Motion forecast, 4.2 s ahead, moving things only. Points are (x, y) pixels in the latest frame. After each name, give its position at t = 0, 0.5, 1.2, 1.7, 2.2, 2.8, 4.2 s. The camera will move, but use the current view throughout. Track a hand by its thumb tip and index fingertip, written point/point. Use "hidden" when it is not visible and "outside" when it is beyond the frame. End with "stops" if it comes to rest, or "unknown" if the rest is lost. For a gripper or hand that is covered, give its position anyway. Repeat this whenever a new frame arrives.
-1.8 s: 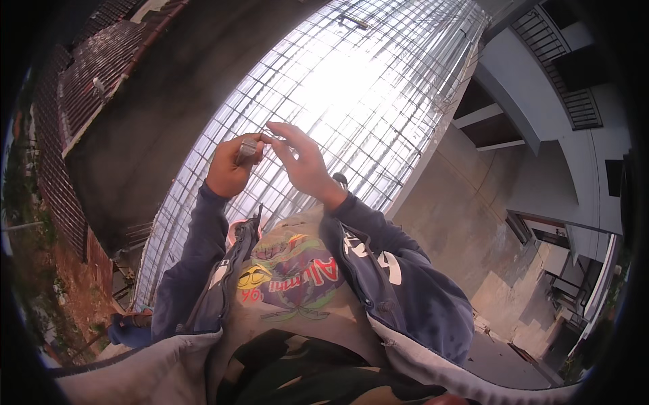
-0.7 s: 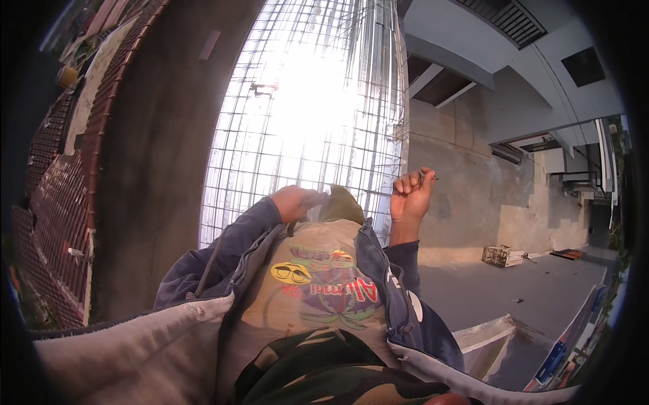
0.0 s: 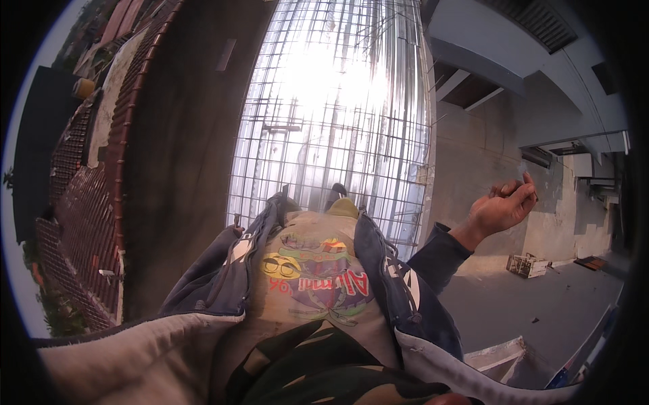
metal pincers: (264, 182) (260, 112) (260, 50) (302, 35) (343, 41) (356, 44) (360, 101)
thin tie wire: (524, 174) (378, 127) hidden hidden hidden hidden (362, 118)
left hand: (243, 223)/(241, 220) (258, 174)/(256, 174) (263, 54)/(260, 56) (304, 37)/(301, 38) (352, 54)/(350, 54) (355, 58)/(356, 60) (356, 95)/(360, 98)
right hand: (531, 186)/(523, 176) (377, 125)/(379, 129) (355, 90)/(353, 98) (364, 108)/(363, 112) (382, 108)/(383, 111) (381, 104)/(383, 110) (366, 118)/(364, 123)

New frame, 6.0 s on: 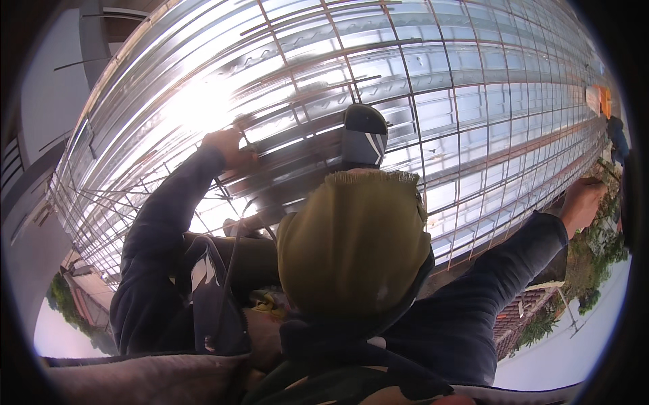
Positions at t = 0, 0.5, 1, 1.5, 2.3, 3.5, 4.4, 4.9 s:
metal pincers: (243, 137) (254, 114) (264, 115) (263, 118) (259, 129) (220, 173) stops
thin tie wire: hidden hidden hidden hidden hidden (411, 74) (391, 59) (394, 54)
left hand: (251, 155)/(238, 146) (264, 120)/(266, 110) (267, 119)/(270, 111) (265, 120)/(270, 116) (263, 128)/(266, 122) (390, 47)/(377, 50) (387, 49)/(380, 51) (389, 51)/(385, 48)
right hand: (594, 175)/(593, 187) (494, 67)/(499, 74) (525, 132)/(529, 135) (459, 152)/(454, 154) (400, 98)/(394, 95) (413, 78)/(410, 74) (394, 62)/(393, 62) (397, 56)/(398, 60)

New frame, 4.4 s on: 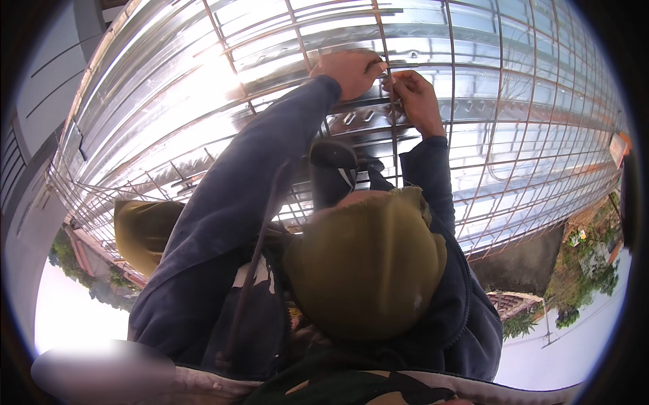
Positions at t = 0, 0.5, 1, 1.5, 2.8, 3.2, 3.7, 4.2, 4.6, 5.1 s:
thin tie wire: (388, 75) (394, 71) (393, 75) (396, 59) (406, 64) (416, 58) (407, 69) (388, 55) (397, 83) (422, 73)
long steel rebar rod: (299, 76) (301, 77) (304, 80) (310, 81) (295, 78) (302, 72) (313, 76) (308, 78) (307, 78) (314, 72)
left hand: (384, 66)/(376, 63) (384, 71)/(382, 63) (384, 73)/(392, 67) (397, 72)/(391, 67) (380, 71)/(378, 63) (384, 69)/(385, 62) (400, 64)/(389, 53) (388, 68)/(386, 61) (393, 79)/(399, 62) (383, 51)/(378, 48)
right hand: (392, 79)/(393, 77) (398, 72)/(399, 74) (396, 88)/(397, 88) (401, 54)/(406, 53) (410, 68)/(415, 70) (418, 57)/(426, 61) (410, 74)/(411, 73) (393, 52)/(396, 51) (404, 94)/(403, 92) (437, 77)/(440, 78)

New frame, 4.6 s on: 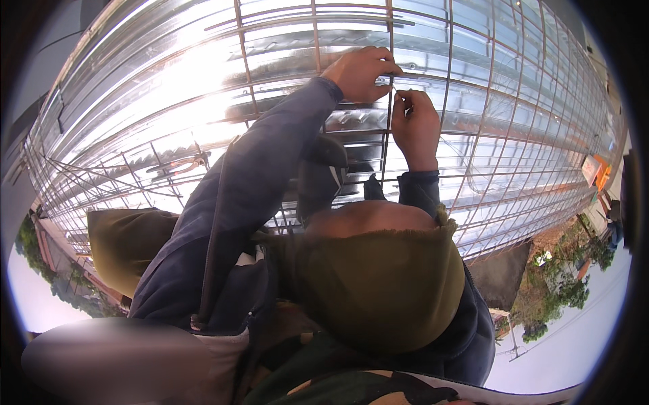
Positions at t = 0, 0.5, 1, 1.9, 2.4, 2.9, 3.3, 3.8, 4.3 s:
thin tie wire: (396, 89) (417, 84) (427, 98) (413, 93) (418, 96) (427, 91) (443, 104) (434, 102) (450, 110)
long steel rebar rod: (309, 74) (313, 71) (280, 78) (215, 85) (208, 67) (188, 96) (188, 92) (181, 100) (201, 92)
left hand: (392, 85)/(399, 70) (384, 59)/(378, 57) (349, 76)/(355, 70) (202, 83)/(204, 78) (200, 69)/(203, 61) (183, 99)/(183, 96) (182, 96)/(182, 89) (175, 106)/(175, 93) (183, 102)/(182, 89)
right hand: (400, 100)/(400, 97) (430, 89)/(433, 91) (433, 107)/(436, 108) (416, 99)/(420, 98) (428, 104)/(429, 100) (433, 102)/(434, 96) (449, 112)/(450, 106) (445, 117)/(445, 111) (454, 136)/(455, 128)

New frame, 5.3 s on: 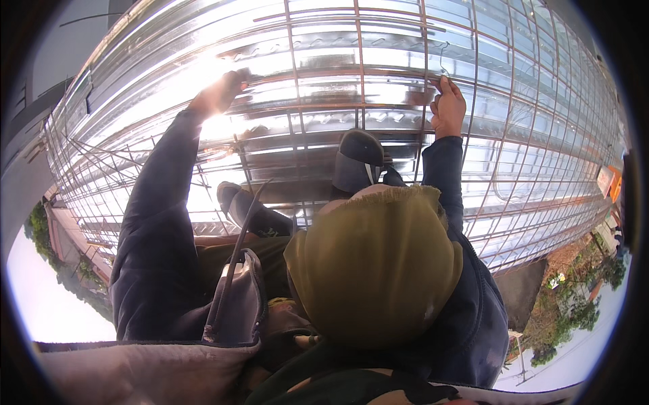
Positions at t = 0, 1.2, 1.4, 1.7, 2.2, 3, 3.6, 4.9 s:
thin tie wire: (443, 61) hidden hidden (439, 81) (449, 73) (450, 114) (432, 94) (438, 89)
long steel rebar rod: (259, 78) (284, 67) (284, 70) (270, 69) (317, 71) (345, 76) stops
left hand: (247, 84)/(240, 85) (271, 71)/(262, 71) (270, 75)/(260, 75) (256, 72)/(249, 74) (406, 90)/(403, 73) (418, 85)/(404, 84) (415, 81)/(418, 78) (415, 82)/(420, 79)
right hand: (445, 77)/(442, 78) (457, 81)/(449, 82) (454, 84)/(444, 85) (448, 88)/(440, 88) (445, 89)/(442, 92) (456, 137)/(452, 129) (443, 115)/(439, 109) (443, 104)/(443, 103)

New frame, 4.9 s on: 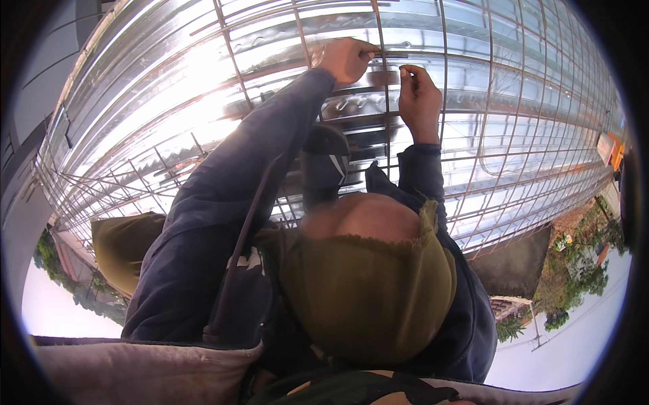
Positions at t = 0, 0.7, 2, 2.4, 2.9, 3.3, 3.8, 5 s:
metal pincers: (180, 162) (180, 162) (180, 162) (205, 155) (295, 53) (394, 86) (433, 67) (439, 67)
long steel rebar rod: (299, 63) (301, 69) (257, 90) (284, 69) stops
left hand: (369, 55)/(376, 51) (386, 60)/(375, 52) (346, 88)/(343, 75) (201, 174)/(198, 155) (278, 40)/(301, 37) (377, 69)/(393, 82) (423, 71)/(437, 78) (409, 47)/(427, 52)
right hand: (403, 74)/(404, 72) (399, 44)/(403, 47) (416, 54)/(431, 34) (253, 155)/(265, 151) (272, 83)/(266, 77) (404, 117)/(397, 109) (436, 93)/(441, 79) (442, 83)/(446, 79)

